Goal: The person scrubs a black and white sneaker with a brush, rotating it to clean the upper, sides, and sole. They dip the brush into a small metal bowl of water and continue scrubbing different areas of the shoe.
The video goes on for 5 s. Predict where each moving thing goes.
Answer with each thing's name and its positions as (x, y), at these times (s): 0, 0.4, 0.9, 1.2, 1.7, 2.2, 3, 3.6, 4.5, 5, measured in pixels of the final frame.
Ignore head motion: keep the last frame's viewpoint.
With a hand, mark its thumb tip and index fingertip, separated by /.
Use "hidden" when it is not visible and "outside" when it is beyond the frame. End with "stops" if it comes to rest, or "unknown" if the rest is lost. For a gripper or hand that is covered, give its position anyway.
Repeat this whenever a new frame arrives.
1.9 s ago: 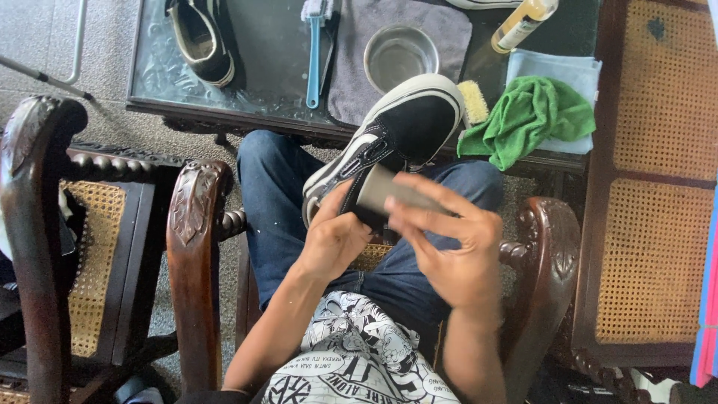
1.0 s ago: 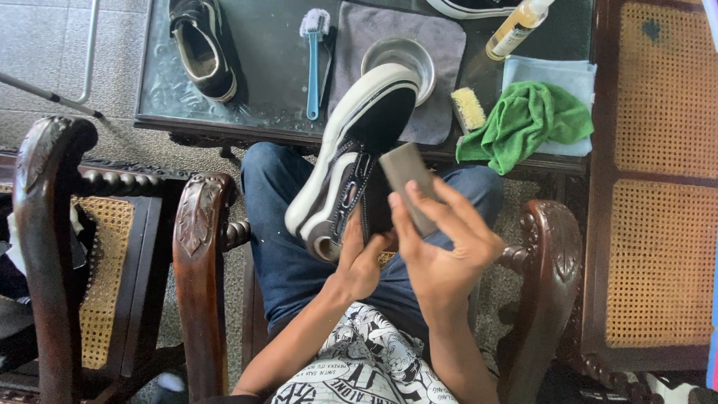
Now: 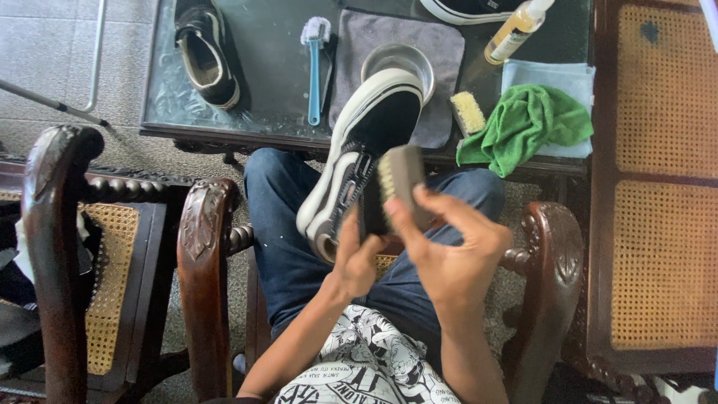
black and white velcro sneaker: (361, 159) (375, 160) (376, 161) (394, 151) (394, 145) (367, 127) (365, 121) (331, 136) (324, 150) (329, 152)
wooden block brush with pale bristles: (404, 185) (424, 178) (430, 191) (412, 222) (382, 237) (369, 244) (375, 222) (425, 176) (375, 192) (360, 207)
left hand: (385, 239)/(390, 202) (394, 244)/(395, 225) (379, 244)/(378, 194) (365, 232)/(376, 184) (289, 189)/(368, 165) (261, 204)/(343, 152) (272, 248)/(344, 169) (320, 262)/(345, 165) (363, 216)/(343, 168) (365, 220)/(349, 180)
right hand: (392, 201)/(414, 191) (412, 186)/(441, 177) (425, 196)/(441, 175) (404, 231)/(412, 205) (377, 255)/(382, 228) (366, 265)/(380, 231) (374, 243)/(382, 217) (412, 196)/(461, 165) (371, 214)/(404, 186) (363, 226)/(380, 211)

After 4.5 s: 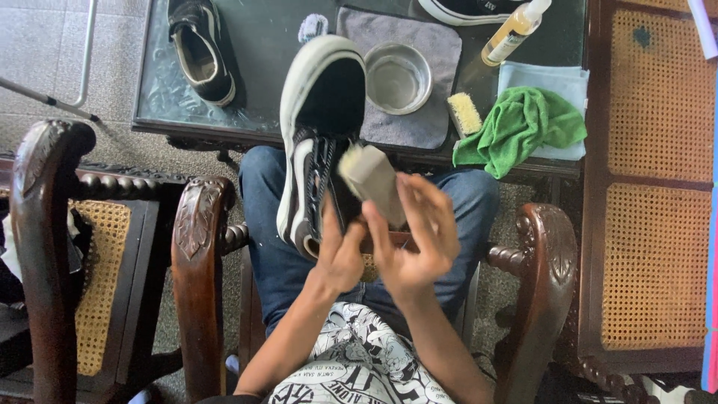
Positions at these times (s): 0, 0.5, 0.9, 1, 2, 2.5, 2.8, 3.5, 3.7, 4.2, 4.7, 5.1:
black and white velcro sneaker: (321, 144) (326, 146) (330, 152) (330, 155) (357, 158) (358, 135) (347, 132) (352, 122) (358, 134) (362, 129) (335, 117) (324, 125)
wooden block brush with pale bristles: (374, 185) (359, 199) (407, 134) (424, 139) (395, 196) (367, 169) (411, 160) (375, 184) (376, 179) (373, 194) (398, 194) (385, 211)
left hand: (360, 211)/(341, 162) (362, 214)/(346, 174) (364, 214)/(343, 166) (363, 209)/(338, 163) (283, 175)/(320, 162) (285, 175)/(322, 152) (270, 185)/(306, 142) (257, 186)/(327, 146) (254, 194)/(327, 162) (271, 217)/(344, 163) (233, 199)/(324, 128) (200, 217)/(299, 143)
right hand: (369, 207)/(403, 179) (361, 219)/(379, 204) (401, 148)/(423, 130) (420, 164)/(442, 148) (403, 214)/(389, 188) (365, 182)/(365, 152) (407, 177)/(427, 137) (387, 198)/(397, 163) (386, 192)/(398, 160) (376, 213)/(396, 184) (404, 219)/(428, 190) (389, 225)/(396, 213)

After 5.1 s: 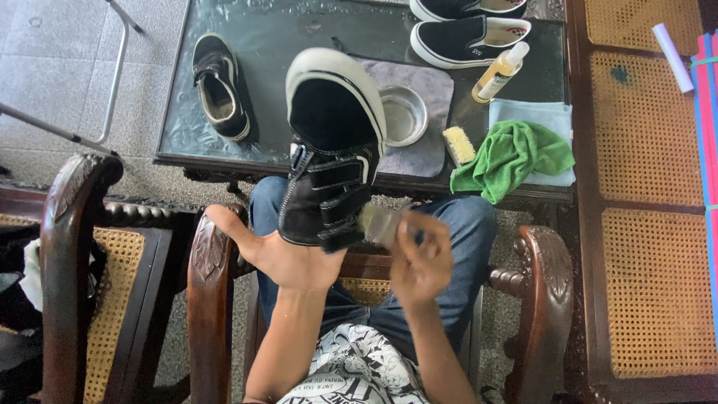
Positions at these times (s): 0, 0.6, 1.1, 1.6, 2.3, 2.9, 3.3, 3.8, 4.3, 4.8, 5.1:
black and white velcro sneaker: (331, 148) (356, 176) (364, 181) (339, 172) (336, 170) (333, 171) (337, 161) (348, 156) (352, 165) (359, 164) (360, 158)
wooden block brush with pale bristles: (385, 226) (393, 224) (388, 219) (387, 203) (376, 239) (366, 192) (356, 222) (375, 223) (372, 243) (393, 230) (405, 218)
left hand: (223, 227)/(310, 162) (219, 250)/(337, 183) (245, 261)/(339, 183) (259, 236)/(346, 190) (355, 235)/(349, 249) (361, 218)/(364, 230) (313, 236)/(346, 210) (292, 234)/(355, 170) (301, 235)/(365, 175) (302, 237)/(364, 187) (310, 256)/(374, 182)
right hand: (389, 239)/(394, 227) (405, 236)/(397, 241) (398, 226)/(391, 237) (390, 224)/(397, 215) (388, 263)/(402, 229) (366, 212)/(369, 187) (385, 235)/(382, 208) (402, 234)/(394, 212) (382, 256)/(375, 234) (401, 249)/(404, 224) (405, 227)/(419, 204)

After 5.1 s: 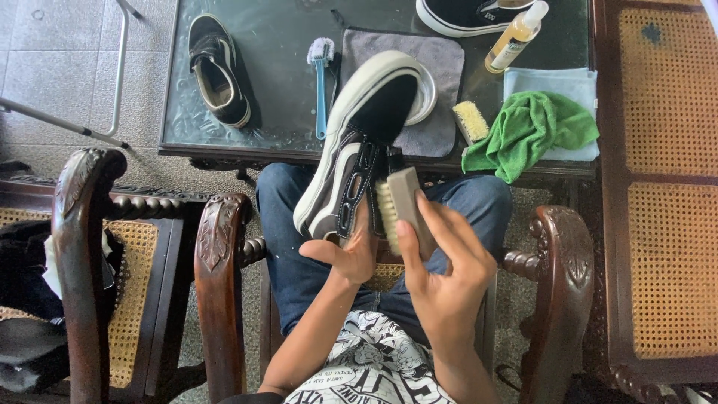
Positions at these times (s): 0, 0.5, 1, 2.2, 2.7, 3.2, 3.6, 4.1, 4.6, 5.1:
black and white velcro sneaker: (357, 146) (336, 139) (338, 147) (347, 149) (349, 146) (342, 145) (340, 149) (343, 149) (354, 143) (355, 143)
wooden block brush with pale bristles: (403, 212) (384, 178) (375, 174) (391, 183) (393, 180) (384, 194) (370, 206) (384, 182) (385, 187) (389, 185)
left hand: (307, 251)/(373, 170) (309, 260)/(344, 161) (315, 263)/(357, 161) (279, 240)/(339, 171) (284, 225)/(361, 164) (269, 226)/(345, 172) (305, 242)/(373, 178) (316, 247)/(372, 169) (295, 235)/(357, 168) (267, 226)/(346, 154)
right hand: (403, 223)/(417, 196) (378, 203)/(387, 185) (379, 195)/(391, 165) (406, 197)/(414, 161) (405, 203)/(416, 166) (402, 212)/(404, 180) (385, 225)/(388, 196) (396, 204)/(407, 180) (393, 211)/(411, 182) (394, 210)/(411, 182)

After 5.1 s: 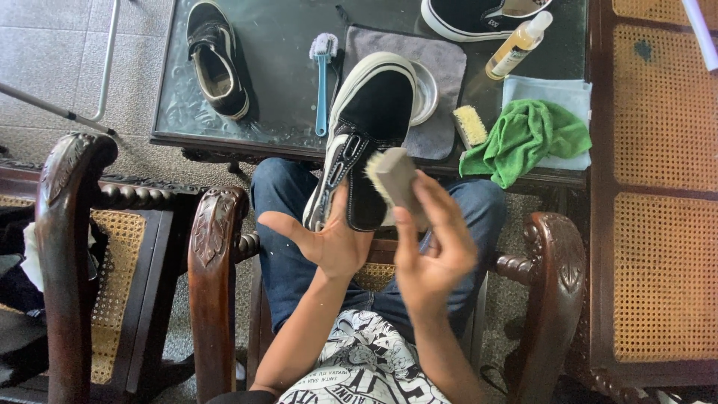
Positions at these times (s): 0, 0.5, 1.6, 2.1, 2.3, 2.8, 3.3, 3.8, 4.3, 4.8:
black and white velcro sneaker: (363, 140) (354, 146) (373, 149) (361, 138) (356, 134) (363, 150) (366, 166) (361, 168) (350, 169) (346, 179)
wooden block brush with pale bristles: (396, 184) (408, 238) (439, 199) (442, 191) (423, 190) (431, 182) (451, 185) (399, 206) (398, 219) (382, 219)
left hand: (271, 221)/(354, 151) (240, 210)/(340, 148) (339, 196)/(361, 164) (287, 165)/(320, 144) (292, 155)/(318, 137) (306, 158)/(369, 150) (311, 207)/(356, 140) (260, 202)/(334, 152) (290, 195)/(336, 157) (346, 207)/(355, 164)
right hand: (400, 209)/(419, 182) (437, 272)/(446, 247) (451, 227)/(469, 193) (455, 207)/(455, 177) (439, 186)/(419, 185) (412, 185)/(394, 182) (478, 176)/(428, 186) (380, 225)/(413, 181) (380, 228)/(407, 198) (358, 227)/(390, 187)

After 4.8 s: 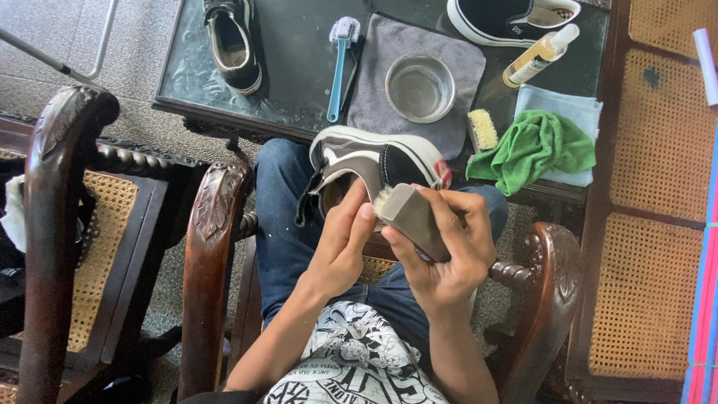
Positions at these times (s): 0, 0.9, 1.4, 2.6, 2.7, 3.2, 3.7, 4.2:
black and white velcro sneaker: (370, 174) (374, 185) (376, 198) (377, 228) (375, 227) (355, 228) (350, 223) (349, 218)
wooden block brush with pale bristles: (412, 220) (415, 215) (417, 225) (428, 169) (412, 224) (408, 192) (409, 196) (400, 187)
left hand: (368, 203)/(381, 160) (365, 215)/(395, 215) (367, 210)/(370, 239) (380, 227)/(364, 240) (384, 233)/(366, 243) (306, 231)/(308, 240) (303, 202)/(307, 229) (310, 189)/(327, 217)
right hand: (387, 225)/(423, 188) (389, 240)/(398, 182) (426, 238)/(405, 221) (434, 178)/(422, 147) (417, 228)/(406, 200) (413, 205)/(406, 168) (408, 210)/(404, 181) (399, 199)/(397, 171)

